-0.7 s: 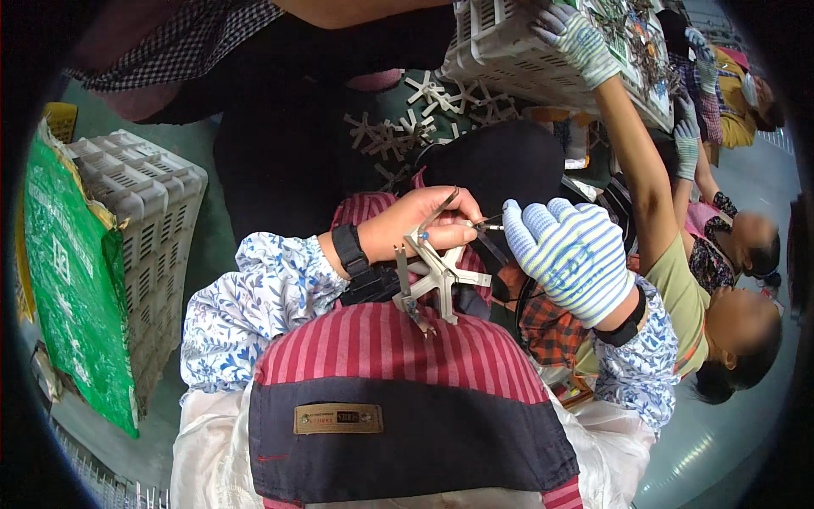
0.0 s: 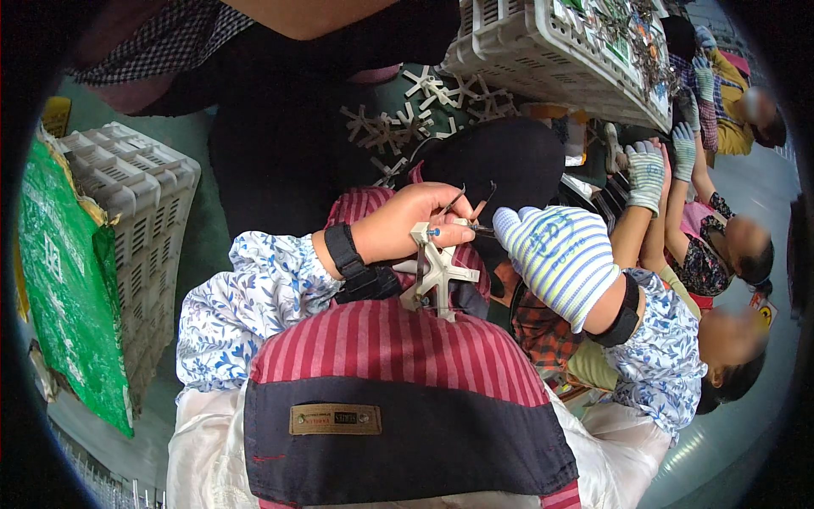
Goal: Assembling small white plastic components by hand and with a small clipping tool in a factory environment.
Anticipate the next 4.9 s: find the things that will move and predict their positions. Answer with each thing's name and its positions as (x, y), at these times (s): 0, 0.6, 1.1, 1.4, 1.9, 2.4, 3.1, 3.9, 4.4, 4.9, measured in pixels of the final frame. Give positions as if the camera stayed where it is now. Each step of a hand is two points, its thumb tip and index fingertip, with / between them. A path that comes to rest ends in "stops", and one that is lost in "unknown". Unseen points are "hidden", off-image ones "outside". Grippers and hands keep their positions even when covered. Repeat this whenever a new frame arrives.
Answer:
white star-shaped plastic piece with metal prongs: (439, 270) (434, 272) (436, 260) (438, 266) (440, 271) (434, 267) (432, 262) (421, 220) (401, 201) (400, 204)
small metal hand tool: (488, 230) (482, 230) (479, 216) (481, 218) (476, 228) (481, 221) (470, 224) hidden hidden hidden
left hand: (469, 239)/(466, 229) (462, 230)/(469, 227) (463, 218)/(467, 214) (461, 222)/(459, 216) (458, 228)/(449, 219) (456, 227)/(455, 216) (451, 226)/(447, 213) (431, 176)/(436, 175) (410, 160)/(415, 159) (407, 154)/(422, 194)
right hand: (520, 243)/(515, 228) (521, 246)/(512, 219) (504, 222)/(507, 211) (515, 231)/(508, 214) (495, 226)/(496, 220) (516, 236)/(510, 219) (488, 228)/(499, 225) (558, 20)/(551, 15) (555, 6)/(551, 3) (646, 3)/outside

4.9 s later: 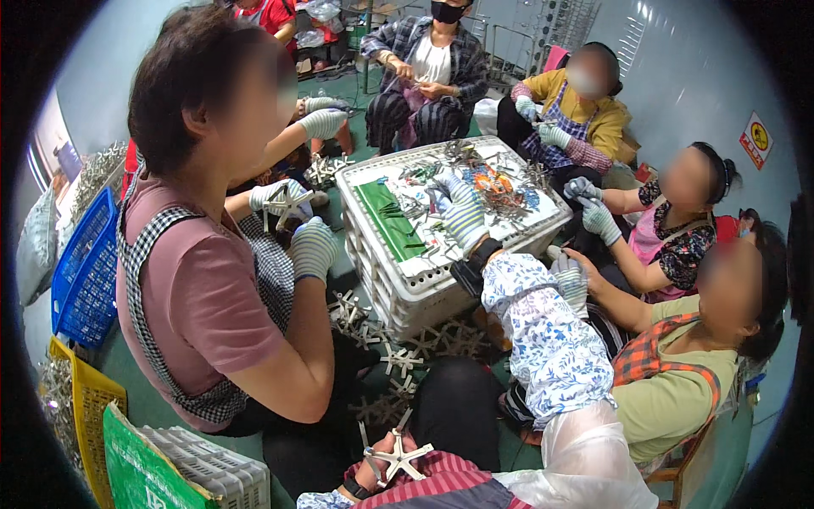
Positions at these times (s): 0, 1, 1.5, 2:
white star-shaped plastic piece with metal prongs: (398, 461) (399, 450) (407, 446) (407, 452)
left hand: (385, 431)/(411, 448) (383, 426)/(394, 433) (386, 429)/(400, 425) (391, 436)/(404, 430)
right hand: (437, 193)/(434, 183) (461, 398)/(455, 393) (447, 420)/(440, 411) (440, 424)/(432, 419)

